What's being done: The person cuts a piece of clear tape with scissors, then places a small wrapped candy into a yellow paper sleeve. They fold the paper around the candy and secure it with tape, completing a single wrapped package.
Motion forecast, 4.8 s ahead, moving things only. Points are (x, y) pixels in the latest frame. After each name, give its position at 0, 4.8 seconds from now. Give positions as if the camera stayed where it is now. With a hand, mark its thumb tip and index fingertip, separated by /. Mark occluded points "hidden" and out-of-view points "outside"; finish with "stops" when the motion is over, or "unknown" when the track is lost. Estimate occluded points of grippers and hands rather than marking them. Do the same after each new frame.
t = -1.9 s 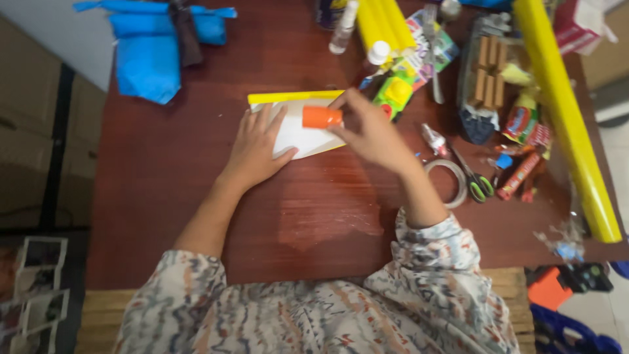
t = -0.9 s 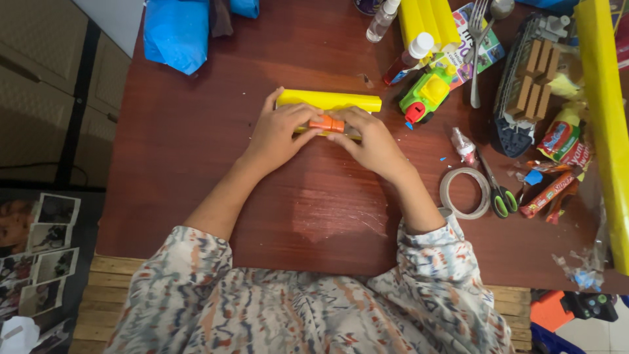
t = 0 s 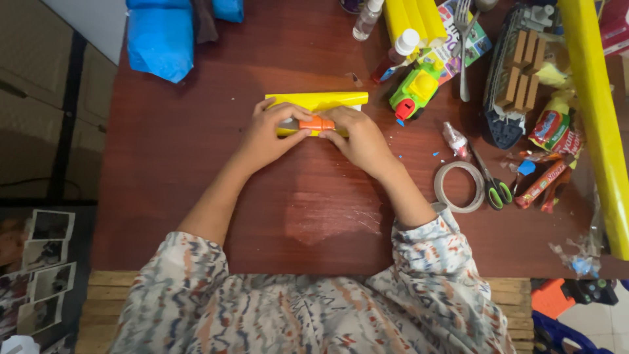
right hand: (322, 136)/(323, 117) outside

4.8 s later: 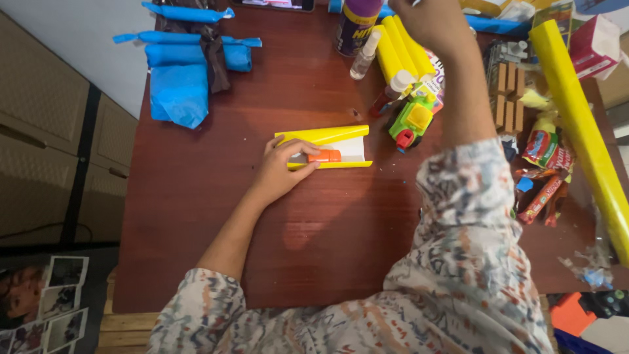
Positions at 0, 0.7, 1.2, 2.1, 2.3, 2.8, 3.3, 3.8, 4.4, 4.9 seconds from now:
small yellow wrapping paper sheet: (325, 146) (316, 145) (311, 148) (311, 148) (317, 147) (322, 147) (323, 145) (321, 141) stops
right hand: (395, 3)/outside (339, 161)/(312, 133) (332, 166)/(304, 137) (332, 160)/(314, 134) (334, 160)/(322, 132) (330, 159)/(329, 131) (326, 161)/(329, 149) (321, 158)/(331, 146) (326, 158)/(322, 147) (322, 171)/(322, 151)

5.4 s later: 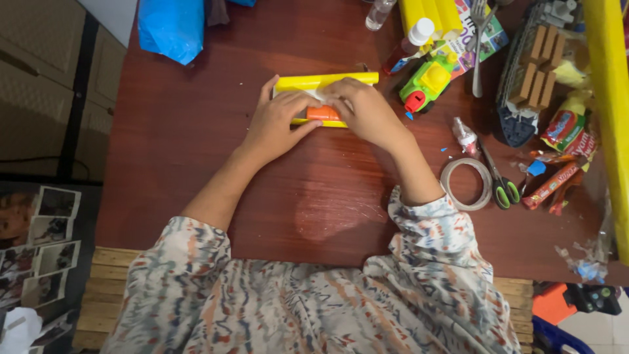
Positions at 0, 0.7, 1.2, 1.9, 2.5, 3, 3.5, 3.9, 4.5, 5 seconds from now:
small orange candy container: (322, 113) (324, 113) (326, 109) (328, 104) (329, 103) (329, 101) (329, 102) hidden hidden hidden
left hand: (318, 124)/(314, 106) (320, 123)/(316, 108) (319, 121)/(320, 101) (318, 124)/(316, 99) (318, 122)/(316, 96) (317, 119)/(314, 92) (316, 123)/(316, 94) (318, 125)/(321, 98) stops
right hand: (330, 104)/(328, 95) (333, 76)/(334, 70) (333, 78)/(334, 66) (334, 78)/(336, 79) (332, 81)/(336, 82) (334, 81)/(337, 81) (335, 80)/(339, 80) (336, 81)/(339, 81) (336, 85)/(338, 86) (324, 104)/(334, 94)

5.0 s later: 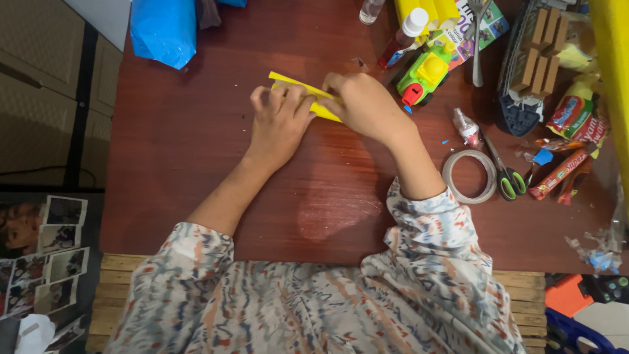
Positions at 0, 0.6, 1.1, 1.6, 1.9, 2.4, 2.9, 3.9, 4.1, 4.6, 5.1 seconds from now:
small yellow wrapping paper sheet: (318, 101) (318, 100) (321, 102) (326, 103) (327, 109) (327, 114) (328, 114) (324, 115) stops
left hand: (315, 117)/(312, 100) (313, 121)/(315, 104) (315, 112)/(318, 101) (314, 114)/(320, 99) (317, 128)/(323, 115) (321, 140)/(324, 115) (324, 133)/(321, 112) (326, 126)/(321, 100) (325, 126)/(318, 111) (323, 124)/(318, 112) (319, 118)/(316, 108)
right hand: (319, 104)/(329, 94) (324, 114)/(329, 96) (331, 104)/(330, 92) (335, 82)/(338, 82) (341, 78)/(342, 78) (338, 88)/(340, 87) (335, 94)/(338, 94) (334, 112)/(335, 110) (334, 119)/(332, 113) (330, 119)/(331, 110) (328, 118)/(336, 108)

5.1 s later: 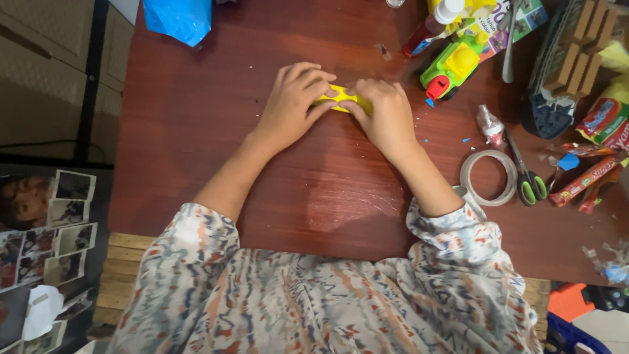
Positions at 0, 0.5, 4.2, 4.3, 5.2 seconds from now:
small yellow wrapping paper sheet: (339, 97) (337, 98) (325, 74) (325, 75) (316, 78)
left hand: (335, 105)/(332, 94) (331, 107)/(328, 93) (310, 80)/(307, 75) (311, 81)/(307, 76) (310, 94)/(303, 74)

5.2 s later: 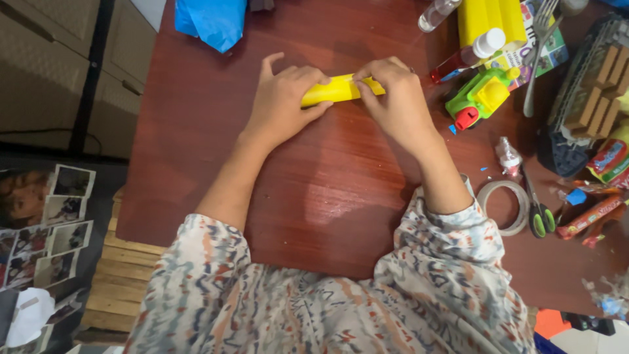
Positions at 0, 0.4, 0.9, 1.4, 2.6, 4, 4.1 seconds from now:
small yellow wrapping paper sheet: (336, 89) (335, 96) (335, 96) (334, 98) (331, 100) stops
piece of clear tape: (352, 84) (350, 88) (350, 88) (349, 90) (345, 97) hidden hidden
left hand: (328, 104)/(323, 84) (332, 110)/(327, 91) stops
right hand: (362, 87)/(362, 78) (360, 88)/(359, 81) (358, 89)/(357, 83) (356, 90)/(355, 82) (352, 97)/(354, 88) (350, 107)/(347, 95) (349, 109)/(346, 94)

